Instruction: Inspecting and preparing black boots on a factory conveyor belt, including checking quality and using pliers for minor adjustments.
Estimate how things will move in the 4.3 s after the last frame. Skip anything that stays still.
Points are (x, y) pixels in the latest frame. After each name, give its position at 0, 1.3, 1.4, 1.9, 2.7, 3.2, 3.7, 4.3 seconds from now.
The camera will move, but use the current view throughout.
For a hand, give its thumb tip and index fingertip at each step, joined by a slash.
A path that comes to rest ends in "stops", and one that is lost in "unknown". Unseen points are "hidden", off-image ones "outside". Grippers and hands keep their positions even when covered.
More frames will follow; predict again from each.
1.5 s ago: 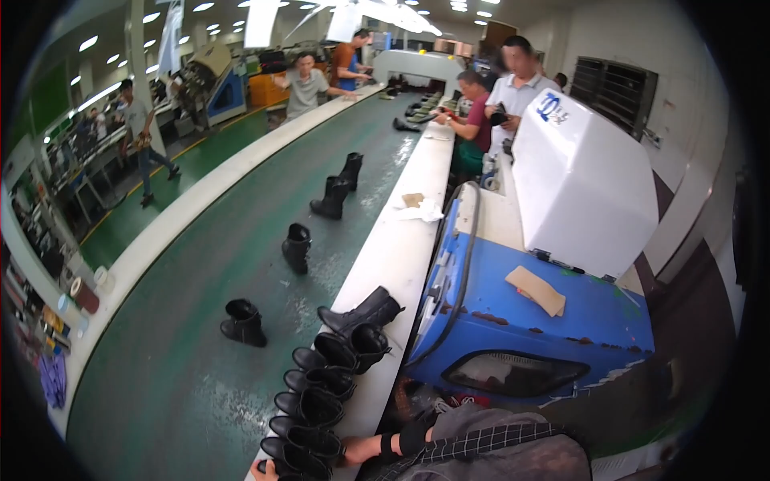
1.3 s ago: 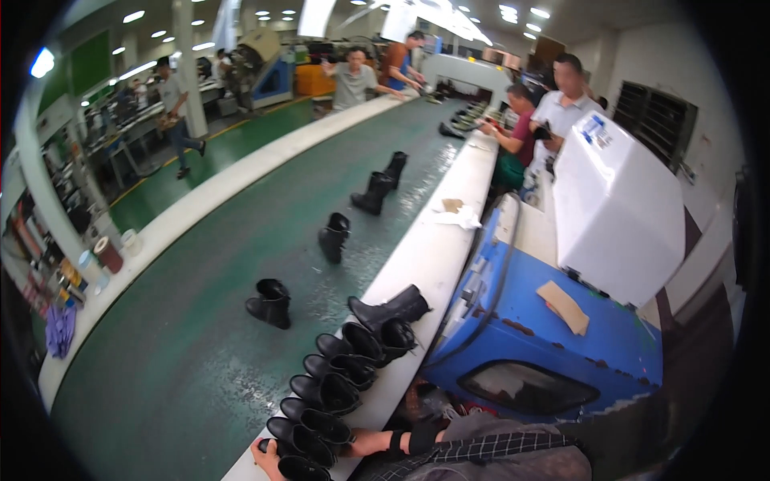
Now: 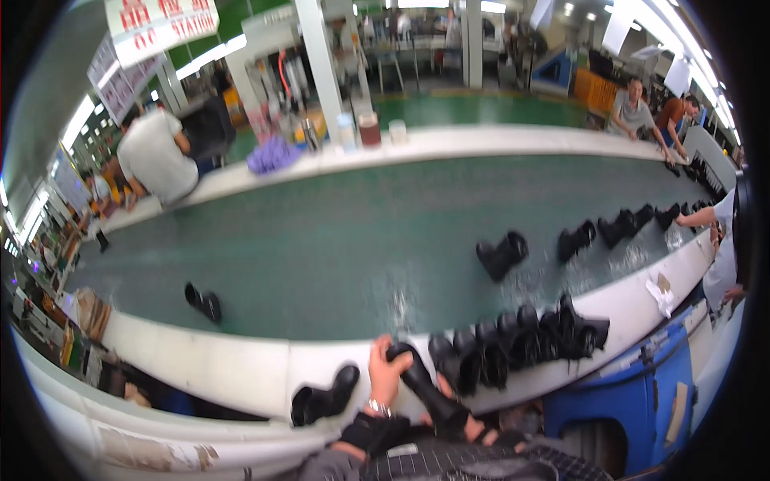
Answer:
black buckled boot: (423, 382) (401, 379) (401, 364) (408, 350) (371, 283) (366, 297) stops
black buckled boot: (455, 363) (455, 363) (455, 363) (455, 363) (455, 363) (455, 363) (442, 346) (376, 315)
left hand: (412, 359)/(391, 339) (396, 377)/(400, 376) (389, 376)/(399, 373) (358, 380)/(370, 382) (370, 387)/(375, 388) (375, 391)/(376, 393) stops
right hand: (420, 420)/(428, 385) (403, 407)/(414, 372) (399, 396)/(411, 369) (404, 364)/(421, 353) (363, 310)/(380, 297) (439, 420)/(451, 416) (442, 357)/(446, 356) (410, 378)/(413, 371)

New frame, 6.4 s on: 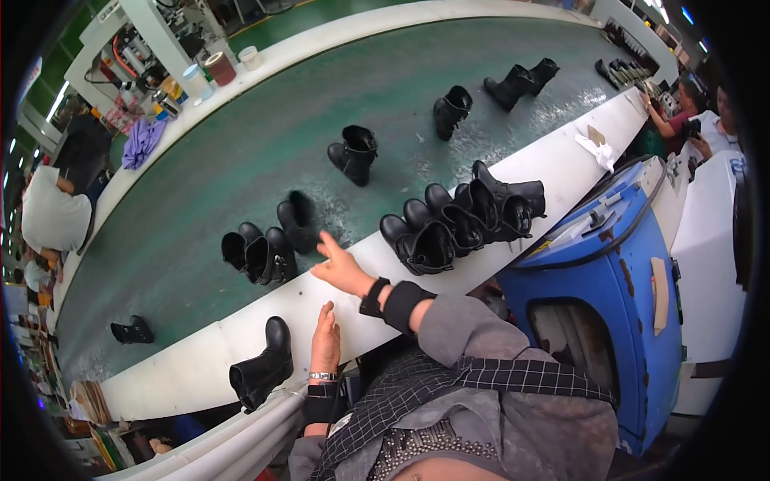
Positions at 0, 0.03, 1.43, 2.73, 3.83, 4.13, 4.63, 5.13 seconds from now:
black buckled boot: (300, 221) (256, 246) stops
black buckled boot: (417, 244) (417, 244) (386, 321) (231, 231) stops
black buckled boot: (353, 155) (353, 155) (353, 155) (333, 164) (380, 238) (480, 234) (579, 230) (571, 218)
left hand: (329, 312)/(332, 301) (329, 312)/(332, 302) (364, 310)/(350, 284) (360, 332)/(354, 313) (323, 249)/(339, 242) (384, 211)/(380, 213) (493, 189)/(504, 168) (500, 196)/(503, 173)
right hand: (317, 269)/(320, 244) (321, 273)/(323, 249) (381, 335)/(390, 294) (340, 176)/(371, 157) (418, 231)/(394, 230) (494, 231)/(471, 221) (569, 243)/(548, 220) (571, 240)/(550, 216)

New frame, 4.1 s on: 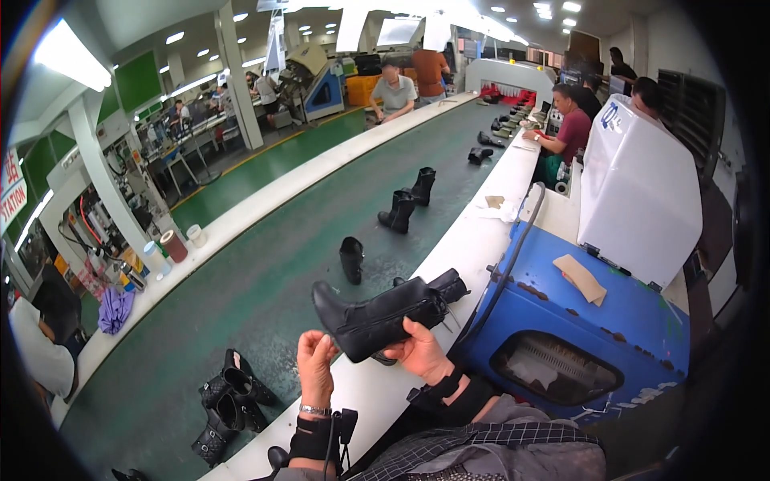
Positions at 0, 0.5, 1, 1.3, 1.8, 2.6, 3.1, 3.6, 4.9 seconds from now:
black buckled boot: (375, 320) (439, 285) (435, 282) (427, 293) (350, 380) (312, 408) (307, 398) (261, 369) (233, 389)
black buckled boot: (373, 342) (373, 342) (373, 342) (373, 342) (373, 342) (373, 342) (373, 342) (373, 342) (364, 360)
left hand: (324, 336)/(323, 338) (386, 291)/(391, 274) (395, 294)/(393, 277) (382, 323)/(381, 311) (313, 396)/(340, 392) (305, 401)/(286, 393) (296, 399)/(278, 396) (336, 418)/(314, 417) (324, 405)/(322, 402)
right hand: (408, 319)/(389, 320) (469, 296)/(446, 291) (470, 294)/(447, 287) (460, 305)/(443, 300) (378, 377)/(369, 364) (360, 415)/(343, 388) (350, 415)/(337, 391) (272, 375)/(278, 378) (374, 369)/(374, 364)

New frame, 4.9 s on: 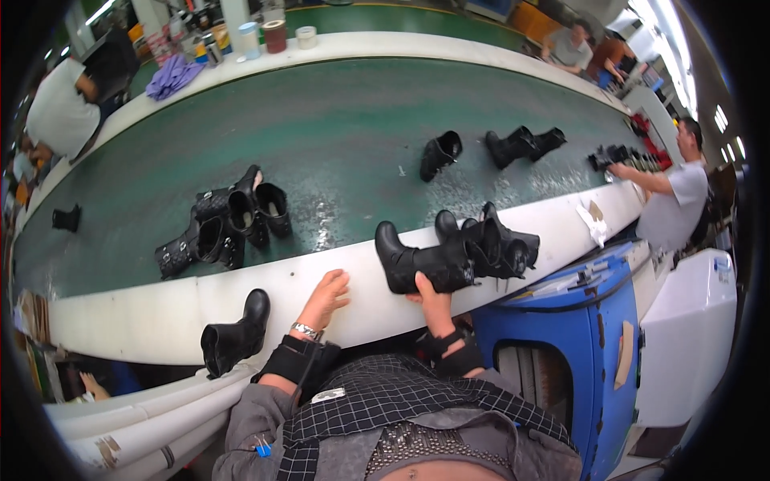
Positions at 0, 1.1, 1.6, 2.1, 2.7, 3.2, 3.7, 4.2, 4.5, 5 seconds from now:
black buckled boot: (421, 262) (386, 281) (324, 199) (288, 210) stops
black buckled boot: (440, 155) (440, 155) (440, 155) (440, 155) (441, 159) (388, 230) (394, 283) (385, 295) (373, 297) (373, 304)
left hand: (345, 276)/(342, 270) (358, 287)/(341, 270) unknown
right hand: (419, 276)/(420, 268) (382, 296)/(386, 278) (318, 212)/(324, 211) (316, 248)/(329, 224) (436, 159)/(443, 162) (425, 236)/(410, 228) (431, 312)/(414, 297) (412, 327)/(403, 302) (399, 335)/(392, 306) (382, 314)/(392, 278)

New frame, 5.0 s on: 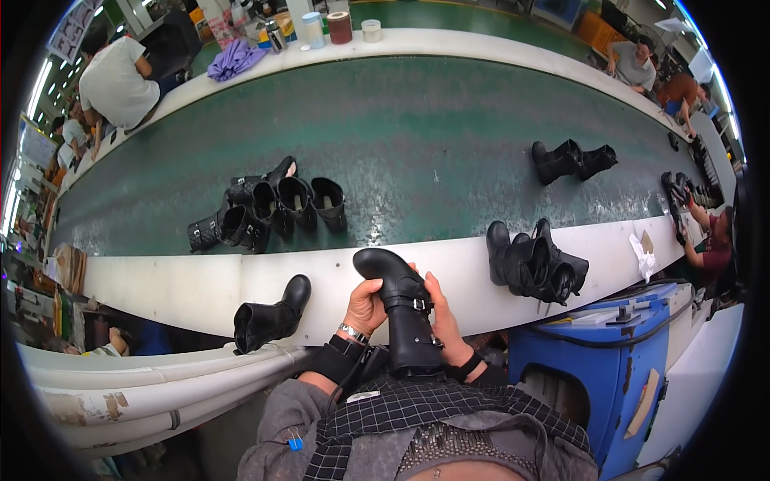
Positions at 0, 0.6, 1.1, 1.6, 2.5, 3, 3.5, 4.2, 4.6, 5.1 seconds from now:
black buckled boot: (403, 307) (426, 260) (370, 201) (356, 203) stops
black buckled boot: (271, 316) (271, 316) (271, 316) (271, 316) (271, 316) (305, 305) (408, 302) (432, 301) (423, 312) (431, 312)
left hand: (379, 281)/(402, 264) (390, 282)/(387, 271) (375, 295)/(376, 286) (293, 307)/(275, 303) (252, 315)/(240, 317) (285, 308)/(286, 296) (422, 337)/(415, 296) (389, 288)/(388, 267) (393, 310)/(382, 272) (397, 309)/(392, 262)
right hand: (412, 318)/(428, 283) (433, 265)/(413, 275) (367, 219)/(384, 210) (416, 286)/(430, 266) (422, 307)/(433, 286) (429, 306)/(443, 286) (385, 333)/(422, 288) (448, 327)/(452, 304) (460, 327)/(437, 302) (464, 321)/(448, 296)

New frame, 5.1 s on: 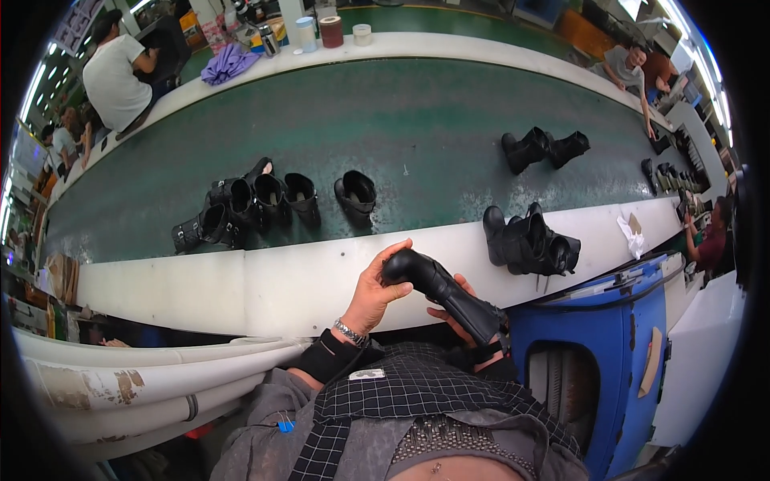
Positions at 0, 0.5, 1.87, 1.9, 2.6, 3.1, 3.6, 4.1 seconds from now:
black buckled boot: (443, 292) (449, 287) (485, 473) outside outside outside stops
left hand: (413, 289)/(406, 245) (426, 277)/(413, 242) (422, 322)/(423, 319) (422, 327)/(424, 323) (428, 339)/(433, 332) (434, 354)/(437, 350) (428, 364)/(428, 359) (425, 368)/(425, 363)
right hand: (474, 300)/(456, 278) (458, 312)/(447, 287) (470, 472)/(487, 471) outside outside outside stops

